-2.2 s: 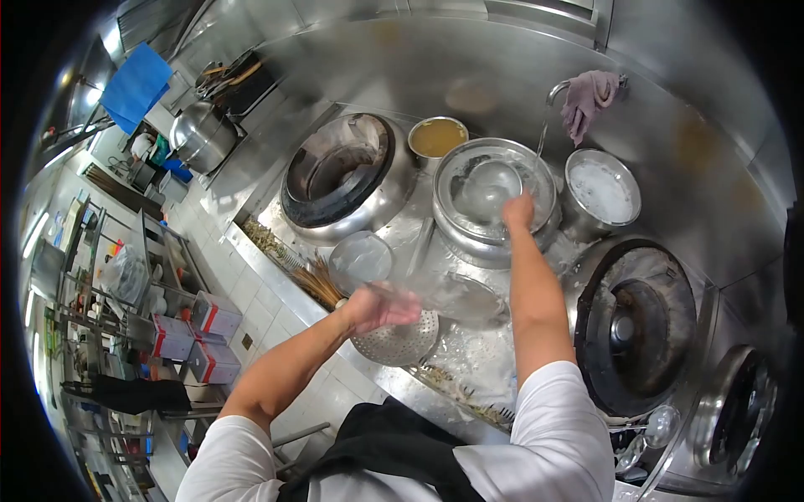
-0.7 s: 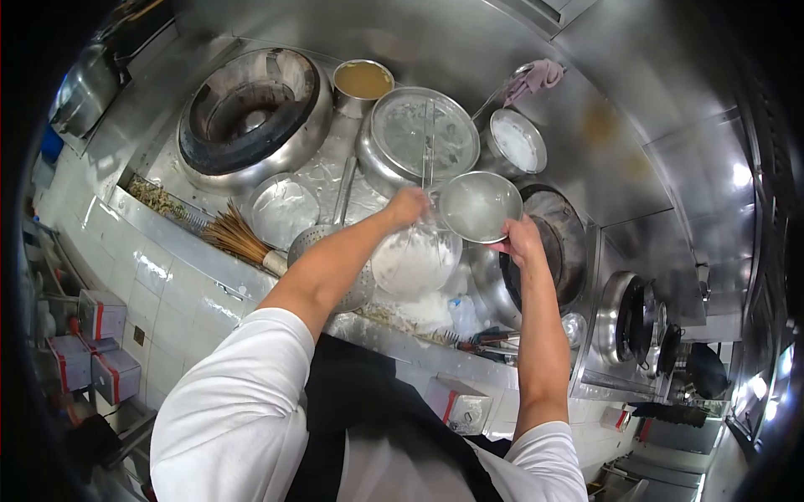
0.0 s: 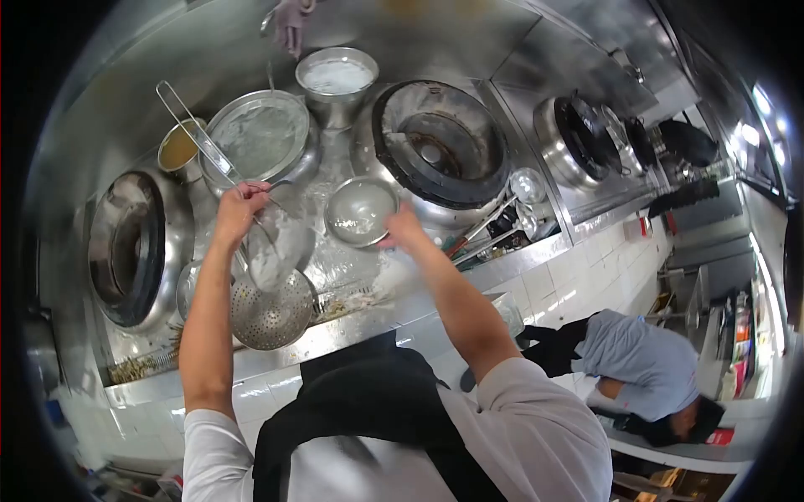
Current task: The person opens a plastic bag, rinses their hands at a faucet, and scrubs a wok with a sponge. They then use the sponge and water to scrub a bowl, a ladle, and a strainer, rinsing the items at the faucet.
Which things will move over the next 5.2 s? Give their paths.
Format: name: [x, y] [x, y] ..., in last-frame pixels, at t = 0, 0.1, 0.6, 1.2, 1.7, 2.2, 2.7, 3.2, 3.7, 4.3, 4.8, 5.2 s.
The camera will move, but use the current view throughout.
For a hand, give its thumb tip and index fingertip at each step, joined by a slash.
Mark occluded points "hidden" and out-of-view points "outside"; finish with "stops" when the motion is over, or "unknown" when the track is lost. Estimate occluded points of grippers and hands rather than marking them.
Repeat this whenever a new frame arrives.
small steel bowl: [362, 211] [364, 225] [375, 258] stops
fine mesh strainer with wire handle: [276, 236] [277, 232] [313, 218] [492, 134] [532, 161] [539, 179] stops
perforated steel skimmer: [271, 309] [271, 309] [271, 309] [271, 309] [274, 305] [319, 278] [294, 278] [223, 287] [236, 288] [248, 245] [297, 245] [332, 250]
blue soapy sponge: hidden hidden hidden hidden hidden hidden hidden hidden hidden [337, 84] [317, 75] [313, 249]
left hand: [269, 192]/[269, 185] [277, 190]/[278, 183] [357, 239]/[362, 234] [421, 245]/[432, 222] [249, 313]/[230, 307] [291, 321]/[295, 328] [184, 285]/[188, 273] [143, 297]/[146, 301] [150, 291]/[150, 296] [188, 260]/[178, 268] [216, 295]/[209, 292] [269, 334]/[273, 332]
right hand: [382, 214]/[386, 199] [382, 227]/[385, 213] [422, 222]/[393, 245] [493, 232]/[489, 216] [522, 203]/[517, 202] [352, 294]/[355, 293] [334, 292]/[325, 280] [328, 298]/[329, 295] [423, 260]/[417, 242] [342, 88]/[346, 75] [321, 80]/[324, 74] [314, 267]/[312, 261]

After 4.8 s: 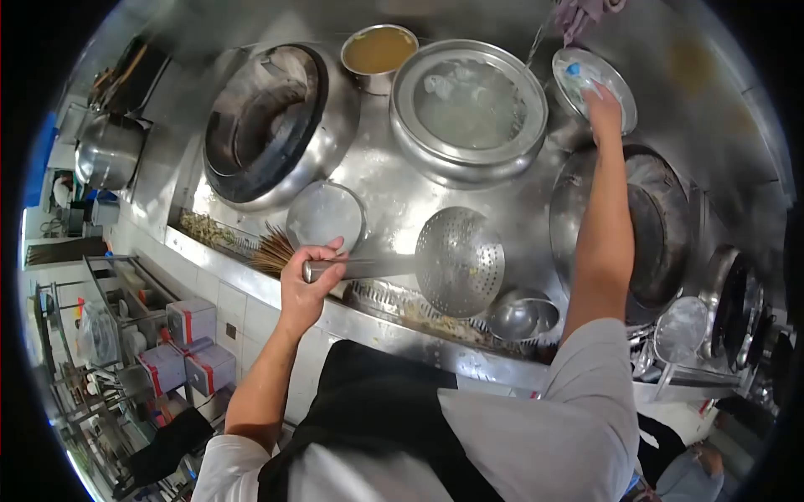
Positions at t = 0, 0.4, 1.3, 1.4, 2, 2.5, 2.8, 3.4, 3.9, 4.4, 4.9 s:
perforated steel skimmer: [460, 261] [493, 279] [455, 304] [451, 306] [452, 327] [470, 336] [473, 336] [470, 291] [457, 282] [438, 284] [428, 293]
blue soapy sponge: [578, 79] [464, 247] [425, 271] [431, 284] [465, 290] [448, 285] [475, 290] [431, 264] [462, 220] [400, 265] [458, 271]
left hand: [339, 264]/[333, 254] [369, 312]/[374, 309] [381, 322]/[380, 318] [374, 318]/[373, 314] [374, 324]/[377, 328] [382, 334]/[382, 341] [388, 334]/[390, 338] [393, 314]/[401, 324] [391, 316]/[394, 329] [386, 322]/[384, 318] [367, 331]/[369, 323]
right hand: [581, 89]/[585, 83] [453, 265]/[454, 257] [430, 295]/[430, 287] [437, 298]/[438, 291] [454, 302]/[455, 283] [452, 293]/[452, 282] [478, 307]/[477, 287] [437, 277]/[434, 259] [452, 235]/[450, 216] [411, 275]/[403, 262] [456, 282]/[457, 275]

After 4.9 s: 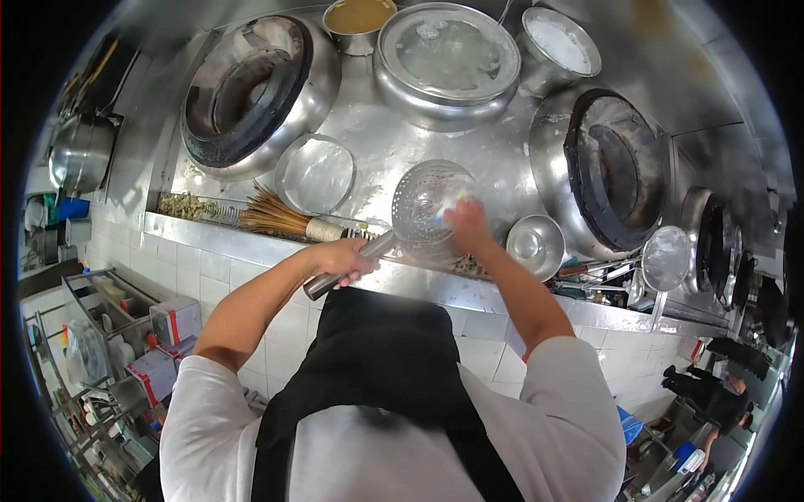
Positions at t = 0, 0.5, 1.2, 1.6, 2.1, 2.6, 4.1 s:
perforated steel skimmer: [436, 210] [440, 212] [427, 182] [409, 181] [417, 181] [412, 183] [400, 196]
blue soapy sponge: [450, 208] [428, 226] [433, 211] [463, 193] [447, 171] [453, 181] [392, 180]
left hand: [372, 267]/[372, 261] [374, 275]/[375, 265] [336, 231]/[337, 212] [389, 217]/[386, 218] [408, 231]/[408, 226] [410, 215]/[412, 212] [407, 235]/[406, 215]
right hand: [450, 219]/[449, 213] [437, 229]/[436, 220] [446, 226]/[440, 208] [470, 200]/[467, 178] [451, 189]/[450, 160] [450, 188]/[451, 175] [409, 182]/[395, 162]

